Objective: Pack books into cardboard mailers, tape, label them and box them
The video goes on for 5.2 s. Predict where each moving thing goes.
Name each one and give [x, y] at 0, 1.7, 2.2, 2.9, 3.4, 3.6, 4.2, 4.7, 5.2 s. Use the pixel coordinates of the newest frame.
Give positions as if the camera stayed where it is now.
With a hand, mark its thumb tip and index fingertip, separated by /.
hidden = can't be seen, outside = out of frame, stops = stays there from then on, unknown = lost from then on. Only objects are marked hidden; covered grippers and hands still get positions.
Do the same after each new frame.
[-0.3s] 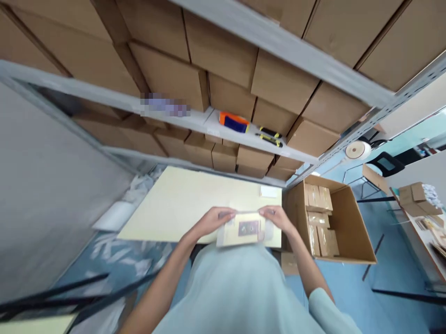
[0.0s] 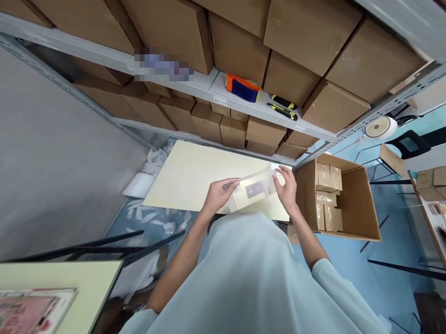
translucent sleeve with pink booklet: [253, 189] [178, 158] [183, 160] stops
left hand: [240, 182]/[241, 181] [165, 161]/[166, 160] [134, 166]/[134, 170] outside unknown

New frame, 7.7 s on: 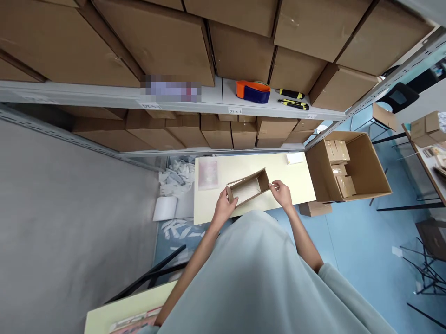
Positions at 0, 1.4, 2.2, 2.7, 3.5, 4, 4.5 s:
small brown cardboard mailer box: [248, 187] [261, 178] [266, 176] [264, 174] [261, 178] [259, 175] [257, 173]
left hand: [235, 197]/[230, 187] [244, 185]/[242, 179] [259, 189]/[257, 183] [250, 186]/[244, 167] [245, 183]/[242, 182] [243, 179]/[241, 177] [242, 138]/[243, 130]
right hand: [270, 184]/[271, 185] [279, 184]/[277, 183] [278, 187]/[275, 180] [277, 180]/[274, 164] [275, 177]/[273, 176] [274, 178]/[271, 175] [265, 121]/[263, 113]

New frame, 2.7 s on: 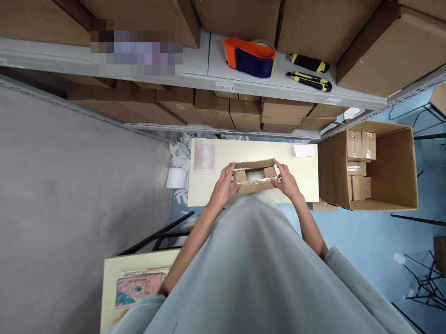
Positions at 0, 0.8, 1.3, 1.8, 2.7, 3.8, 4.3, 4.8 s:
small brown cardboard mailer box: [254, 175] [251, 179] [250, 174] [244, 177] stops
orange and blue tape dispenser: [250, 58] [250, 58] [250, 58] [250, 58] [249, 91] [236, 187] [237, 196] [244, 201]
left hand: [239, 184]/[235, 162] [236, 179]/[233, 177] [235, 173]/[233, 170] [231, 127]/[233, 116] [224, 136]/[224, 126] [206, 194]/[207, 174] [214, 191]/[220, 192] [223, 188]/[225, 193]
right hand: [273, 180]/[272, 161] [270, 179]/[270, 175] [270, 178]/[268, 173] [259, 108]/[258, 96] [252, 107]/[256, 102] [225, 204]/[229, 191] [234, 212]/[238, 199] [244, 215]/[246, 207]

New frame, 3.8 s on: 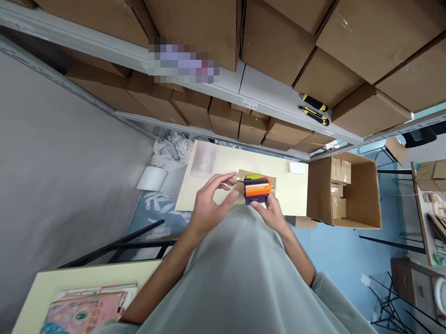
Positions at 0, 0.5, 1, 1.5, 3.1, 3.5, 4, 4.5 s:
orange and blue tape dispenser: [257, 188] [252, 198] [254, 204] [258, 209] [269, 220] [264, 222] stops
left hand: [238, 189]/[238, 173] [246, 187]/[245, 191] [252, 186]/[249, 191] [252, 194]/[248, 197] [264, 242]/[275, 253] [270, 257]/[287, 257] unknown
right hand: [250, 201]/[249, 192] [250, 211]/[251, 202] [256, 217]/[256, 210] [262, 221]/[266, 218] [267, 221]/[264, 220] [262, 227]/[260, 219] [265, 230]/[264, 226] [264, 228]/[263, 226]

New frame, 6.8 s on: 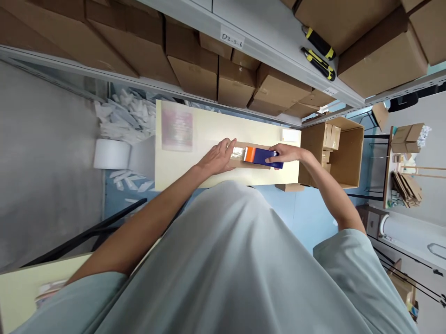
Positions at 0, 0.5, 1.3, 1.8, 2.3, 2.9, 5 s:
small brown cardboard mailer box: [249, 155] [248, 155] [248, 155] [250, 156] [251, 156] [251, 156] [266, 143]
orange and blue tape dispenser: [263, 157] [296, 157] [294, 158] [288, 156] [281, 85] [268, 17] [273, 18]
left hand: [236, 169]/[237, 140] [240, 169]/[234, 141] [241, 169]/[233, 140] [237, 169]/[235, 140] [277, 136]/[281, 97] [248, 123]/[243, 101] [244, 138]/[245, 139]
right hand: [265, 166]/[270, 162] [301, 163]/[303, 162] [298, 165]/[299, 163] [287, 164]/[287, 163] [286, 103]/[284, 98] [281, 38]/[284, 19] [293, 146]/[291, 134]

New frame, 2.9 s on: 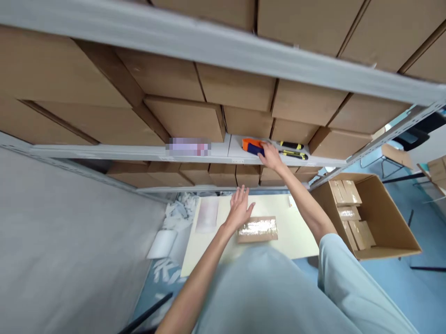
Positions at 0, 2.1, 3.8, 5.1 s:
small brown cardboard mailer box: [257, 229] [269, 215] [258, 223] [264, 219]
left hand: [251, 203]/[247, 189] [247, 216]/[251, 215] [237, 230]/[235, 232] unknown
right hand: [261, 154]/[261, 145] [291, 212]/[290, 201] [278, 226]/[278, 228] [220, 215]/[220, 218]

